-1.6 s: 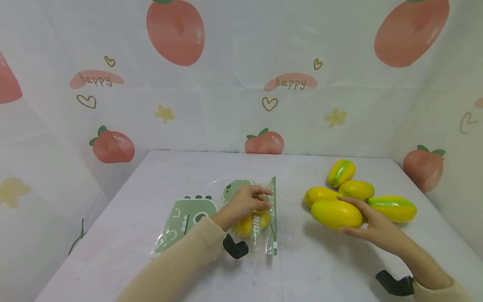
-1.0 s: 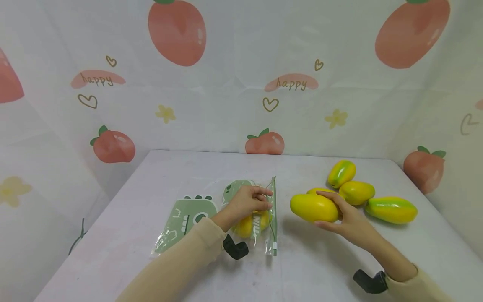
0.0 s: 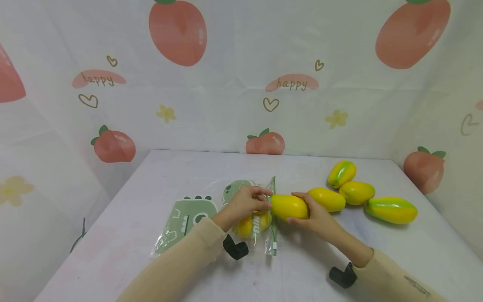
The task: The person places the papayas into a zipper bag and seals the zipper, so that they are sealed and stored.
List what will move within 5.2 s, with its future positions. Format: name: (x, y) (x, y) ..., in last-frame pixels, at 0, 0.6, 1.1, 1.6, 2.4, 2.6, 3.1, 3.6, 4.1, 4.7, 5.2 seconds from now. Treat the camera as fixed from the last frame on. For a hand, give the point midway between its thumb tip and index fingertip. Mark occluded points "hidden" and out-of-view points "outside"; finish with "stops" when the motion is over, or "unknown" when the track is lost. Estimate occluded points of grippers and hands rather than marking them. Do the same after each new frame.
yellow papaya: (287, 207) (277, 206) (276, 206) (272, 207) (263, 207) (260, 207) hidden hidden hidden hidden hidden
right hand: (288, 207) (281, 208) (281, 207) (278, 208) (276, 211) (275, 211) (271, 211) (273, 211) (286, 201) (319, 179) (335, 178)

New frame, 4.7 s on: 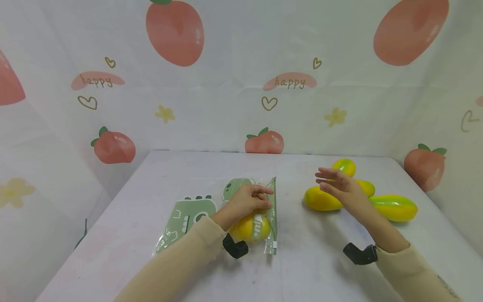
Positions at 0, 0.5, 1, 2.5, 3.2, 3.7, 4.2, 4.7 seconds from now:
yellow papaya: (323, 199) (323, 199) (323, 199) (318, 203) (315, 206) (313, 204) (305, 204) (297, 207)
right hand: (318, 178) (333, 177) (328, 183) (316, 198) (312, 200) (311, 199) (303, 199) (293, 204)

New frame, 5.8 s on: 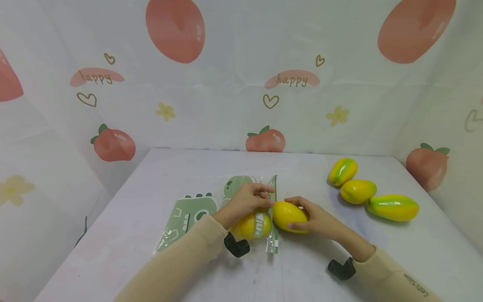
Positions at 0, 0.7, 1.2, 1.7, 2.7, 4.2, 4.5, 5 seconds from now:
yellow papaya: (291, 217) (287, 217) (283, 216) (276, 216) (263, 217) (256, 220) stops
right hand: (284, 214) (284, 217) (285, 217) (282, 215) (278, 215) (279, 213) (288, 206) (313, 191)

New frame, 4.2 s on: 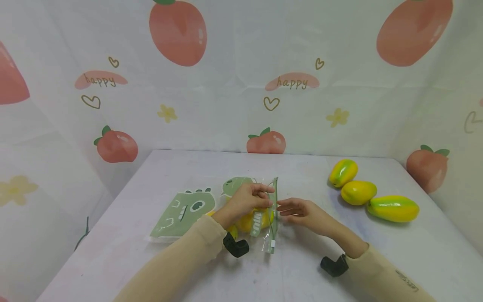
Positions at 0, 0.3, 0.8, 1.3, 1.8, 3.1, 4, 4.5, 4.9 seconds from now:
right hand: (279, 213) (288, 207) (313, 191) (338, 188) (363, 185) unknown

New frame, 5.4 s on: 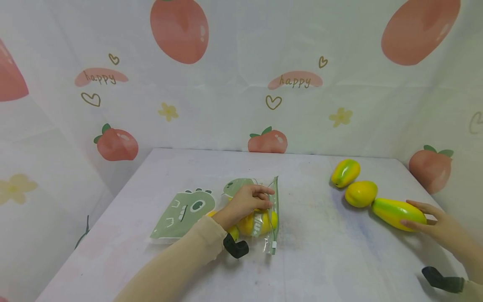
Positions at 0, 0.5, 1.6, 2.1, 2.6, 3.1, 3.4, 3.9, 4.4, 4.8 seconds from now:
yellow papaya with green stripe: (399, 215) (399, 216) (402, 203) (381, 199) (358, 199) (330, 207) (316, 214) (304, 222) (301, 222) (300, 222)
right hand: (408, 211) (408, 211) (414, 201) (390, 197) (366, 199) (337, 207) (323, 212) (309, 219) (305, 220) (303, 219)

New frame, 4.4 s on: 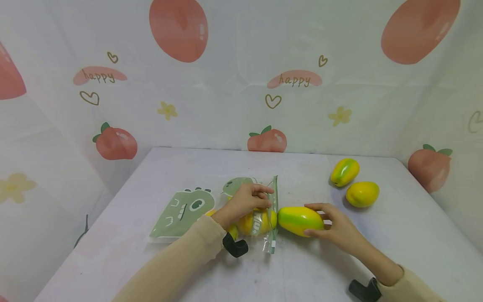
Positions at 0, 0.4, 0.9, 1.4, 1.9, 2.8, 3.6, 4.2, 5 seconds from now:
yellow papaya with green stripe: (300, 221) (299, 221) (293, 218) (287, 216) (279, 219) (269, 219) (264, 219) (256, 221) (253, 223)
right hand: (304, 219) (302, 218) (295, 215) (289, 213) (283, 217) (280, 216) (278, 217) (273, 217) (277, 215)

